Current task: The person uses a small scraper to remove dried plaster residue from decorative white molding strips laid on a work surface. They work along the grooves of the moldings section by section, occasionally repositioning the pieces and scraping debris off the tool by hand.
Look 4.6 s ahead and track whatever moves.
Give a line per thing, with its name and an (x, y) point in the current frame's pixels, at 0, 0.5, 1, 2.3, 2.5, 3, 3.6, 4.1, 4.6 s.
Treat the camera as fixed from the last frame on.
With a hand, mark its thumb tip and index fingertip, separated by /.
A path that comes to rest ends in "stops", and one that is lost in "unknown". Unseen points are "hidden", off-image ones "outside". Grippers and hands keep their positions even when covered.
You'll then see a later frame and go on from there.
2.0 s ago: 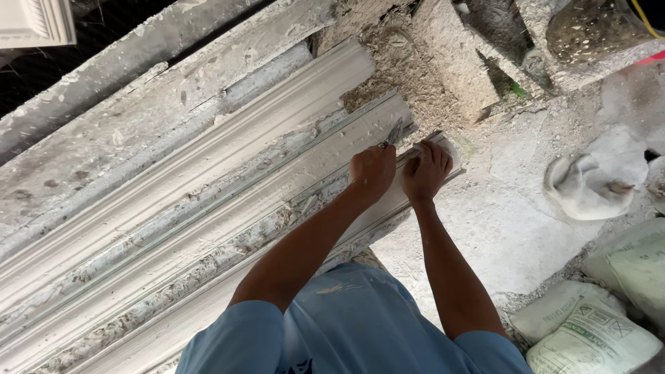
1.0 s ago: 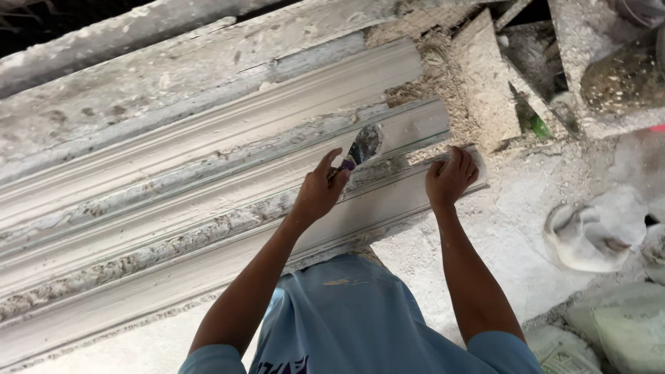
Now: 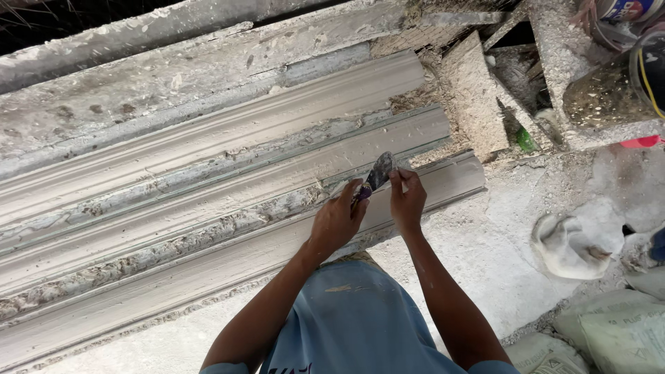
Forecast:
small metal scraper with purple and yellow handle: (371, 183) (357, 181) (343, 195) (150, 357) outside outside outside outside outside
left hand: (367, 202)/(360, 180) (351, 201)/(337, 175) (336, 213)/(329, 195) (155, 371)/(159, 358) outside outside outside outside outside
right hand: (393, 174)/(396, 172) (502, 97)/(498, 100) (446, 115)/(446, 114) (197, 298)/(198, 292) (127, 342)/(145, 337) outside outside outside outside

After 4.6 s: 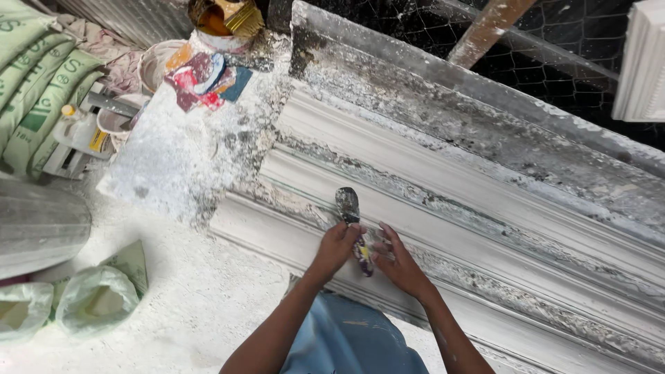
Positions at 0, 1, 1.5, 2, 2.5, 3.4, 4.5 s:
small metal scraper with purple and yellow handle: (353, 228) (388, 151) (345, 137) (344, 135) (342, 133) (303, 114) (274, 160)
left hand: (357, 227)/(362, 234) (375, 154)/(376, 148) (334, 141)/(333, 134) (328, 139)/(326, 130) (324, 138)/(322, 129) (292, 120)/(293, 109) (273, 161)/(284, 168)
right hand: (374, 259)/(381, 228) (396, 159)/(392, 147) (354, 142)/(349, 133) (355, 140)/(347, 128) (347, 136)/(340, 126) (315, 121)/(309, 108) (322, 203)/(323, 186)

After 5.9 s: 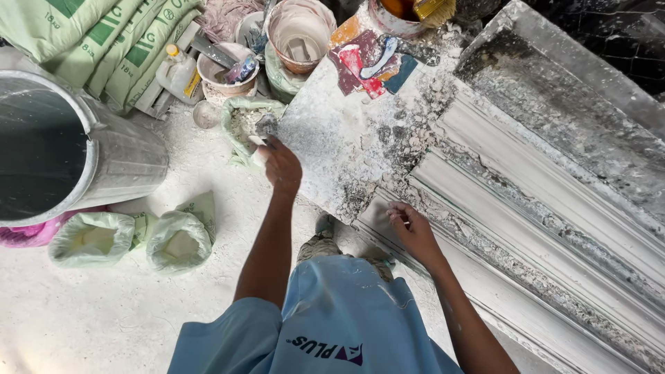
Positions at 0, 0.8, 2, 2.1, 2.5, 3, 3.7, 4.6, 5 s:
small metal scraper with purple and yellow handle: (270, 139) (401, 145) (495, 142) (490, 139) (507, 148) (527, 165) (544, 173) stops
left hand: (282, 147)/(262, 129) (403, 160)/(397, 146) (480, 137)/(490, 135) (472, 128)/(488, 131) (490, 131)/(506, 139) (514, 149)/(522, 154) (534, 159)/(541, 164) (528, 161)/(545, 164) (530, 165)/(548, 167)
right hand: (394, 217)/(391, 207) (434, 241)/(430, 237) (538, 289)/(555, 281) (537, 290)/(554, 282) (535, 292)/(552, 284) (535, 292)/(553, 285) (533, 290)/(550, 282) (642, 307)/(650, 300) (639, 309)/(653, 303)

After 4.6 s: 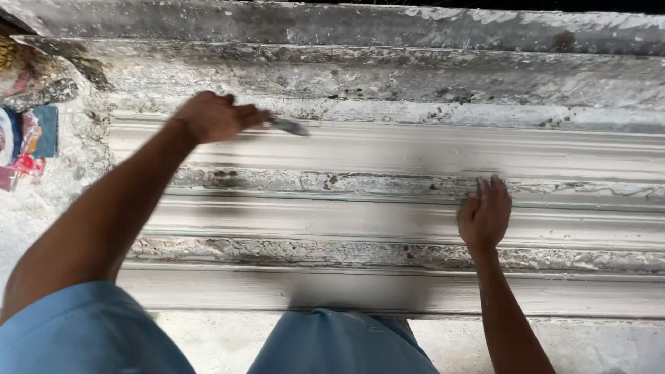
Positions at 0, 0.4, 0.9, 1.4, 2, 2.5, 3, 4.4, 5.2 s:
small metal scraper with purple and yellow handle: (273, 123) (268, 126) (296, 125) (338, 128) (431, 132) (449, 129) (455, 129) (588, 129) (593, 137)
left hand: (248, 122)/(276, 111) (250, 126)/(275, 114) (272, 125)/(298, 115) (313, 126)/(337, 117) (417, 132)/(418, 127) (430, 128)/(445, 122) (435, 127)/(465, 117) (569, 126)/(583, 118) (576, 138)/(597, 128)
right hand: (475, 193)/(482, 180) (477, 195)/(488, 180) (475, 198)/(485, 180) (472, 199)/(483, 180) (469, 196)/(483, 176) (458, 191)/(475, 174) (623, 190)/(652, 171) (632, 190)/(659, 173) outside

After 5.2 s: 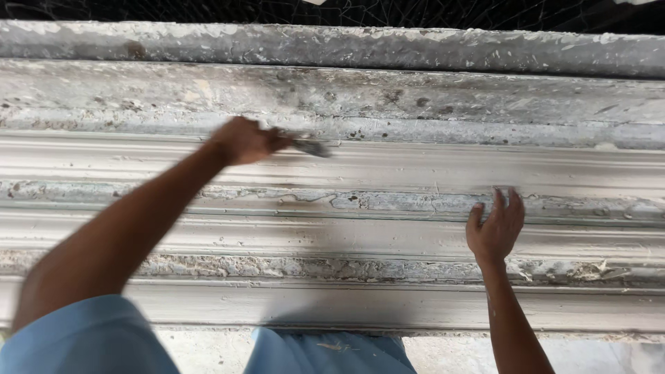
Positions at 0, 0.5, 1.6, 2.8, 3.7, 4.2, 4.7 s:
small metal scraper with purple and yellow handle: (295, 143) (294, 144) (305, 141) (311, 142) (355, 141) (390, 145) (390, 144)
left hand: (276, 145)/(296, 134) (260, 147)/(289, 130) (279, 144)/(299, 131) (288, 145)/(305, 134) (330, 142)/(344, 135) (372, 144)/(378, 139) (366, 146)/(384, 137)
right hand: (479, 207)/(496, 191) (499, 209)/(513, 192) (468, 258)/(489, 243) (466, 261)/(472, 245) (466, 265)/(486, 256) (462, 269)/(484, 261) (459, 268)/(478, 263)

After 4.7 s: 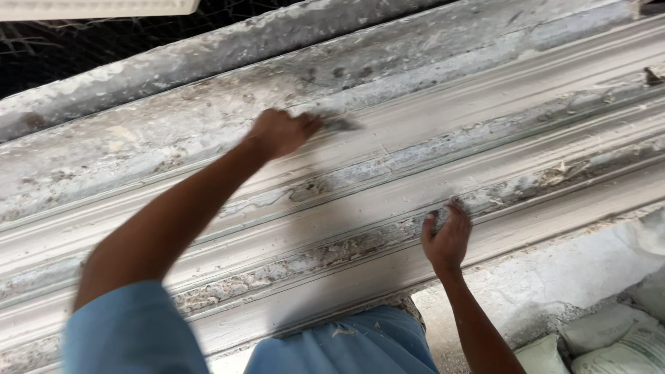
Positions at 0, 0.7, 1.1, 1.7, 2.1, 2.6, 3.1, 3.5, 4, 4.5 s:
small metal scraper with purple and yellow handle: (325, 123) (441, 89) (434, 89) (503, 65) (506, 57) (505, 55) (507, 56) (501, 58) (503, 64) (538, 57)
left hand: (303, 132)/(317, 117) (421, 96)/(432, 83) (424, 97)/(426, 85) (491, 71)/(495, 59) (493, 62)/(492, 57) (497, 59)/(487, 65) (500, 60)/(490, 67) (494, 67)/(489, 62) (489, 77)/(492, 68) (529, 72)/(527, 63)
right hand: (432, 215)/(448, 204) (577, 177)/(594, 163) (580, 175)/(592, 162) (582, 172)/(595, 156) (569, 173)/(584, 155) (628, 141)/(636, 120) (623, 141)/(628, 119) (649, 128)/outside (648, 136)/(663, 123) (645, 141)/(661, 129)

